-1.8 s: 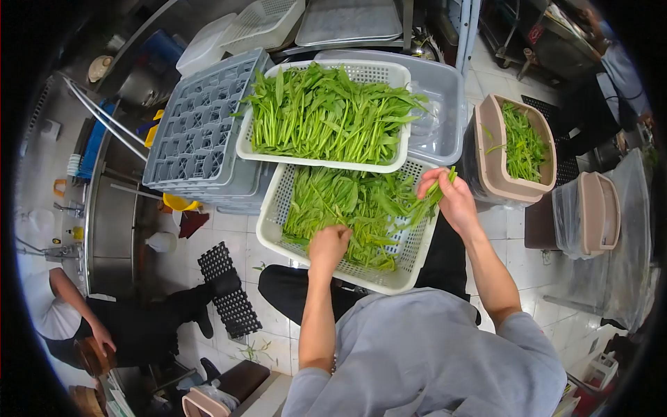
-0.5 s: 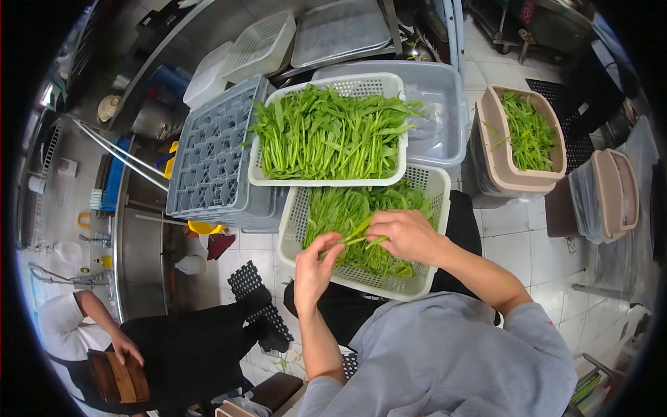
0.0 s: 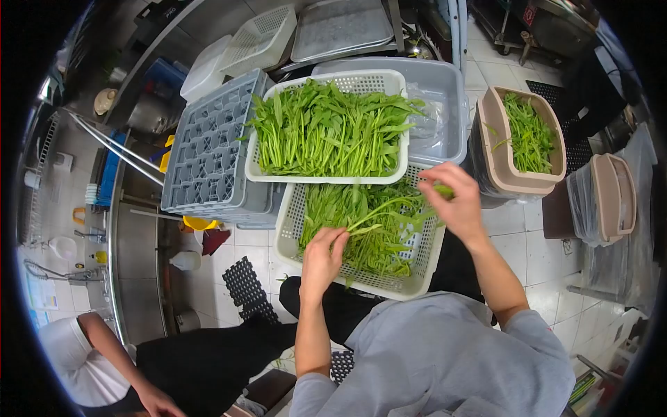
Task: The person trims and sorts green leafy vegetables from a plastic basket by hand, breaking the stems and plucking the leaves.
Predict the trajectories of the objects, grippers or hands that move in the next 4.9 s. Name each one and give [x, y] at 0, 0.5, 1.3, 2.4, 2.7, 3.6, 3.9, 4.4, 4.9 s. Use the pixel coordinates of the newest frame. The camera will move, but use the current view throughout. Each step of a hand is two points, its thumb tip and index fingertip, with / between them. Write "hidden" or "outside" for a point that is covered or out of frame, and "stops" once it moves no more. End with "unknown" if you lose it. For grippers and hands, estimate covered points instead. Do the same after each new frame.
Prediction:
bunch of water spinach: [436, 196] [424, 215] [421, 223] [415, 227] [415, 227] [438, 202] [439, 211] [390, 221] [561, 175]
water spinach stalk: [373, 215] [371, 242] hidden [396, 236] [394, 234] hidden hidden hidden hidden
left hand: [345, 235]/[343, 230] [366, 249]/[363, 239] [484, 164]/[494, 144] [355, 224]/[364, 215] [356, 235]/[362, 223] [364, 246]/[361, 241] [357, 250]/[352, 250] [357, 250]/[360, 250] [325, 239]/[322, 239]
right hand: [423, 188]/[423, 174] [380, 248]/[381, 241] [396, 237]/[394, 226] [401, 198]/[394, 205] [404, 195]/[400, 201] [450, 169]/[440, 176] [439, 180]/[433, 182] [370, 228]/[370, 221] [582, 155]/[585, 143]

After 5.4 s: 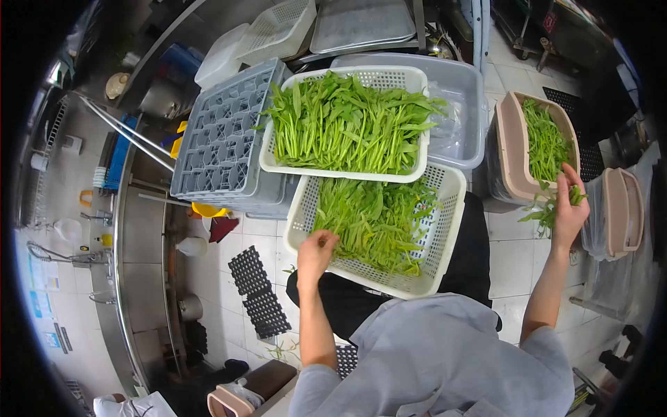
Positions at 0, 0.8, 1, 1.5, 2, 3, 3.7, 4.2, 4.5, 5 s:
bunch of water spinach: [552, 206] [426, 219] [427, 221] [427, 229] [451, 223] [459, 228] [447, 221] stops
water spinach stalk: hidden [369, 242] [375, 241] [387, 244] [440, 226] [450, 223] hidden hidden hidden hidden
left hand: [336, 239]/[330, 237] [357, 249]/[355, 241] [366, 247]/[366, 235] [384, 250]/[383, 246] [365, 204]/[365, 194] [353, 218]/[352, 211] [356, 243]/[356, 237] [371, 247]/[369, 242] [398, 256]/[399, 245] [411, 259]/[411, 243]
right hand: [561, 178]/[564, 167] [393, 247]/[382, 235] [394, 250]/[385, 238] [403, 256]/[397, 248] [454, 194]/[446, 194] [470, 192]/[459, 193] [459, 191]/[453, 191] [462, 189]/[454, 188] [466, 186]/[457, 184] [467, 185]/[457, 184]

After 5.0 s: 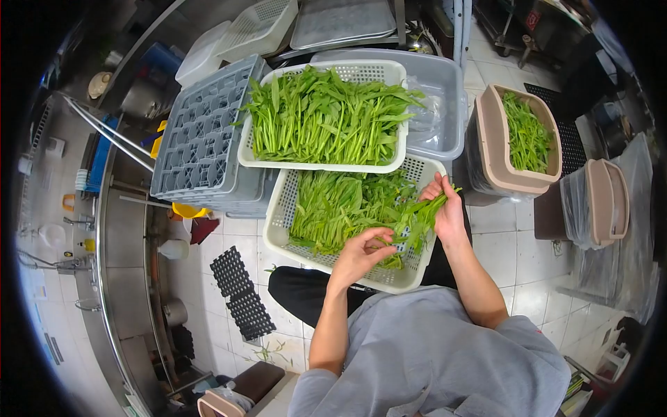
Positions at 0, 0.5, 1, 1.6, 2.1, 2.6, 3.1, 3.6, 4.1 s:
bunch of water spinach: [428, 212] [427, 211] [434, 213] [424, 221] [430, 226] [438, 223] [440, 221] [442, 223] [446, 220]
left hand: [392, 250]/[392, 234] [398, 237]/[402, 239] [349, 238]/[352, 239] [300, 229]/[298, 224] [379, 245]/[365, 223] [356, 236]/[343, 219] [351, 238]/[337, 220] [375, 242]/[367, 236] [351, 220]/[349, 214]
right hand: [447, 175]/[437, 174] [447, 173]/[438, 172] [458, 171]/[451, 171] [446, 177]/[436, 178] [452, 183]/[441, 185] [461, 183]/[450, 184] [465, 180]/[455, 181] [466, 180]/[453, 182] [464, 180]/[448, 179]

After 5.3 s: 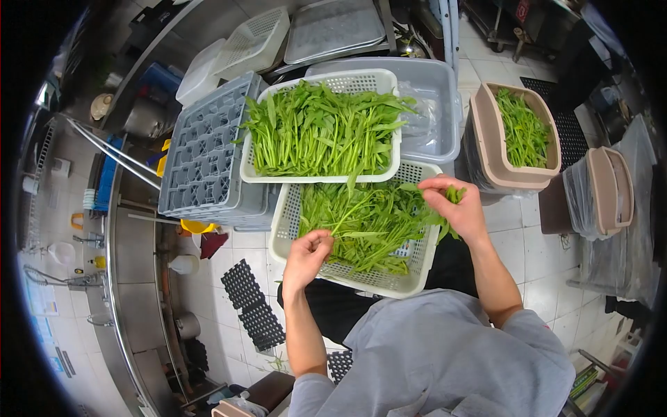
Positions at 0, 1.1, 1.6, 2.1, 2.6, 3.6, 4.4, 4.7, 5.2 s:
bunch of water spinach: [443, 206] [424, 223] [429, 210] [468, 214] [431, 220] [522, 174] [556, 179] [519, 189] [425, 221]
water spinach stalk: [360, 206] [370, 241] [409, 201] [441, 207] [396, 218] [380, 226] hidden hidden hidden
water spinach stalk: hidden hidden hidden hidden hidden hidden hidden [358, 221] [361, 238]
left hand: [331, 239]/[334, 237] [362, 246]/[359, 241] [359, 190]/[357, 182] [485, 146]/[482, 136] [384, 227]/[390, 218] [370, 234]/[379, 226] [371, 241]/[367, 239] [350, 232]/[346, 229] [352, 246]/[351, 240]
right hand: [424, 194]/[421, 183] [376, 254]/[374, 241] [412, 209]/[413, 204] [463, 191]/[451, 192] [419, 196]/[411, 198] [505, 151]/[505, 139] [551, 157]/[559, 147] [501, 169]/[502, 159] [382, 246]/[370, 237]

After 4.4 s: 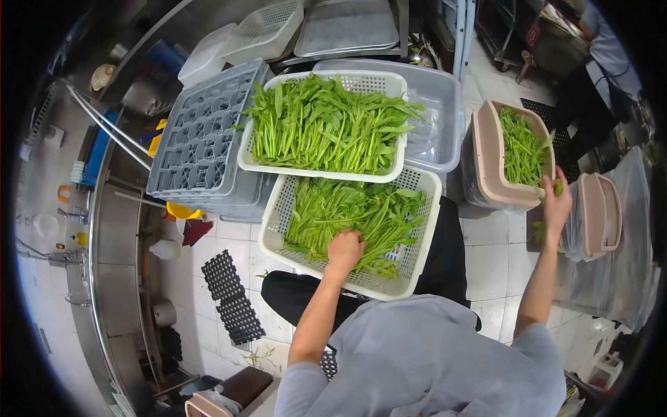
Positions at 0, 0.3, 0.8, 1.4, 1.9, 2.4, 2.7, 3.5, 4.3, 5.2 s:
bunch of water spinach: [550, 198] [516, 203] [424, 225] [418, 228] [446, 247] [478, 220] [458, 213] [443, 208] [451, 214] [384, 230]
water spinach stalk: hidden [355, 220] [360, 237] [368, 240] [408, 226] [448, 210] [419, 209] hidden hidden hidden
left hand: [363, 242]/[360, 239] [347, 231]/[342, 227] [349, 244]/[349, 238] [361, 244]/[360, 240] [520, 157]/[533, 136] [439, 186]/[445, 177] [379, 208]/[392, 201] [364, 258]/[361, 255] [363, 260]/[362, 257] [317, 265]/[305, 247]
right hand: [547, 177]/[556, 169] [502, 183]/[504, 174] [379, 247]/[369, 237] [379, 253]/[377, 244] [410, 235]/[413, 227] [477, 189]/[468, 188] [461, 182]/[451, 183] [470, 169]/[462, 175] [461, 182]/[454, 174] [376, 239]/[374, 230]

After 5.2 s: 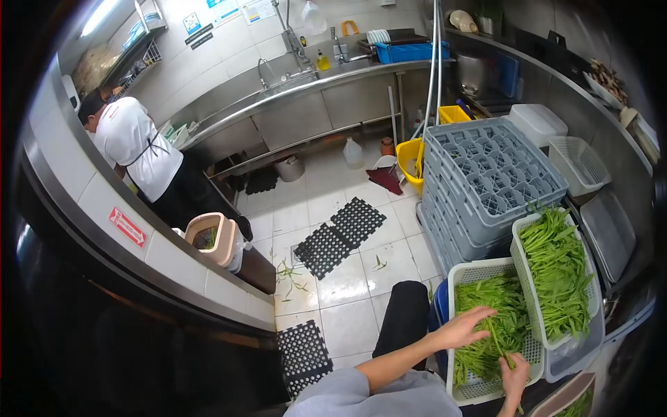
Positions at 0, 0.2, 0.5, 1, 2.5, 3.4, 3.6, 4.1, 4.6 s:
bunch of water spinach: [510, 363] [507, 358] [541, 360] [544, 377] [538, 405] [543, 401] [539, 411] [541, 400] [539, 380]
water spinach stalk: [496, 340] [504, 339] [517, 338] [523, 343] hidden hidden [541, 398] [538, 383] [525, 372]
left hand: [487, 334]/[493, 318] [497, 342]/[508, 331] [499, 326]/[502, 321] [514, 343]/[517, 340] unknown
right hand: [501, 361]/[506, 356] [499, 357]/[503, 354] [537, 350]/[540, 345] [520, 362]/[528, 348] [543, 392]/[545, 389] [544, 389]/[547, 385] [551, 395]/[550, 392] [554, 384]/[551, 381] [538, 374]/[541, 372]

